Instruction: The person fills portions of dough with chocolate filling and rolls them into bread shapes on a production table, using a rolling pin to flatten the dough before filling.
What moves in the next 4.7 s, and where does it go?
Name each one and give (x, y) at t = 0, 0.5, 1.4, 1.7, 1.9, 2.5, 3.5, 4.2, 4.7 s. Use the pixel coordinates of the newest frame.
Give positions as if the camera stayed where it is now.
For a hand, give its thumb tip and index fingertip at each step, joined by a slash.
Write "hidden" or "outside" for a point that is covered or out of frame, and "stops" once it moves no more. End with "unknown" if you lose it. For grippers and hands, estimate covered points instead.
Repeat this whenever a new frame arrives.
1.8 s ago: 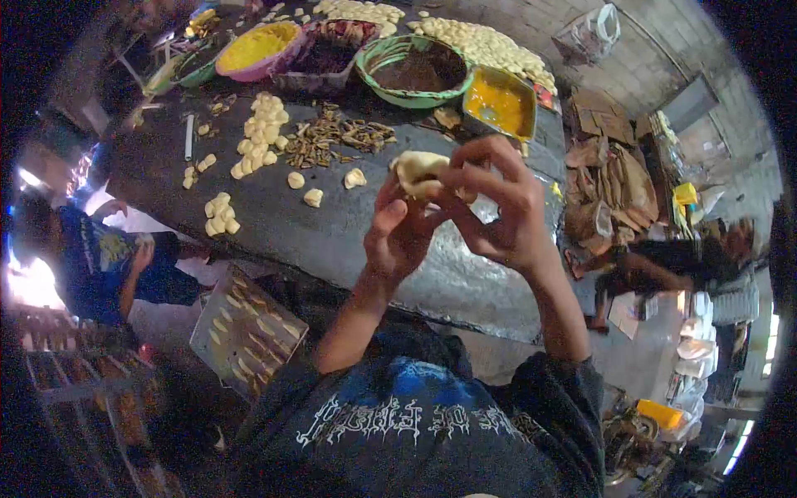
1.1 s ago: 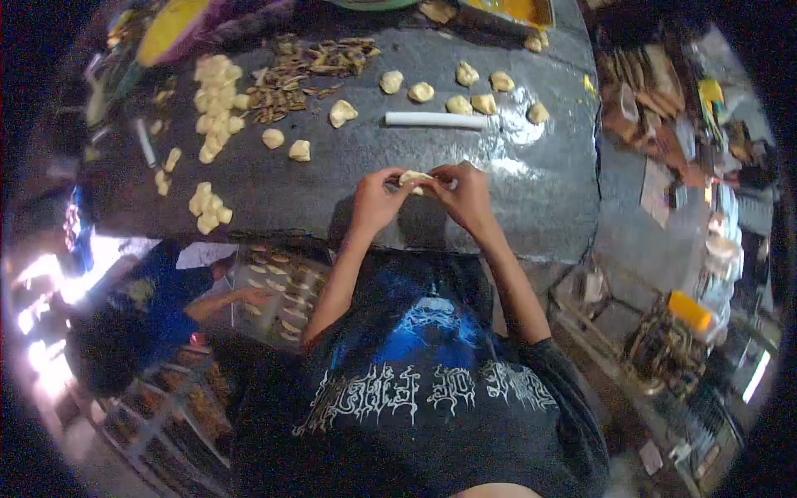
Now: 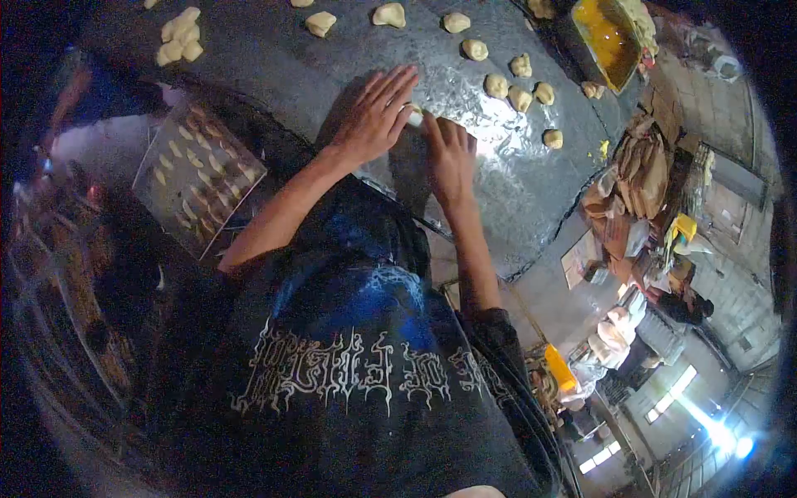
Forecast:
white rolling pin: (423, 121) (432, 97) (462, 55) stops
filled dough piece: (412, 113) (421, 114) (427, 92) (434, 80) (438, 72) (471, 129) (525, 205) stops
small dough ball: (474, 49) (474, 49) (474, 49) (474, 49) (474, 49) (474, 49) (490, 34) (492, 43) (494, 50)
left hand: (410, 106)/(418, 76) (433, 60)/(434, 27) (418, 115)/(425, 89) (420, 117)/(433, 83) (444, 73)/(447, 35) (398, 101)/(406, 76) (409, 43)/(415, 32) (554, 180)/(546, 176) (445, 76)/(460, 68)
right hand: (432, 139)/(431, 109) (445, 82)/(474, 62) (441, 117)/(457, 91) (424, 119)/(443, 90) (439, 81)/(471, 64) (489, 141)/(481, 145) (492, 34)/(501, 23) (511, 174)/(501, 155) (518, 88)/(523, 68)

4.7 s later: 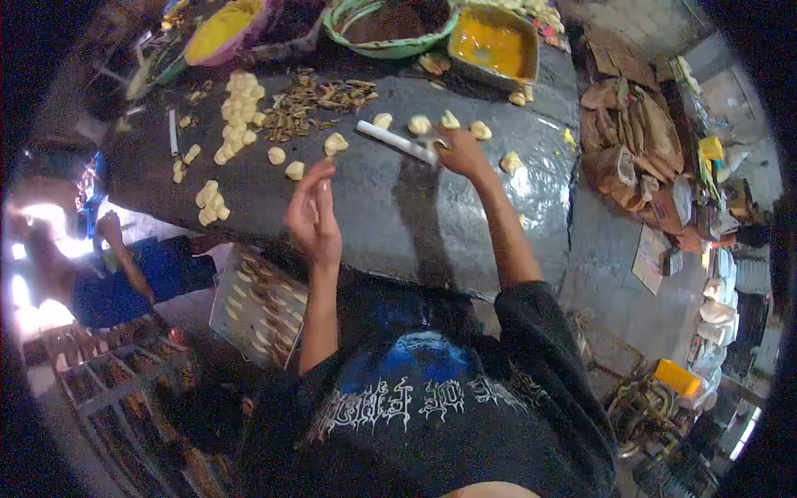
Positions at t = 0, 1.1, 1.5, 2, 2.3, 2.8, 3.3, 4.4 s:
pale dough portion: hidden (400, 45) (428, 46) (377, 3) (353, 78) (257, 148) (205, 158) (252, 98)
dollop of chocolate filling: hidden hidden hidden outside (336, 65) (249, 141) (202, 150) (241, 93)
left hand: (321, 181)/(330, 171) (356, 41)/(351, 16) (318, 70)/(317, 59) (328, 77)/(332, 66) (323, 82)/(339, 83) (245, 164)/(247, 140) (190, 175)/(196, 154) (252, 103)/(282, 82)
right hand: (436, 144)/(431, 127) (393, 31)/(383, 40) (428, 30)/(431, 28) outside (383, 58)/(338, 71) (354, 181)/(353, 147) (316, 114)/(315, 109) (223, 96)/(204, 78)

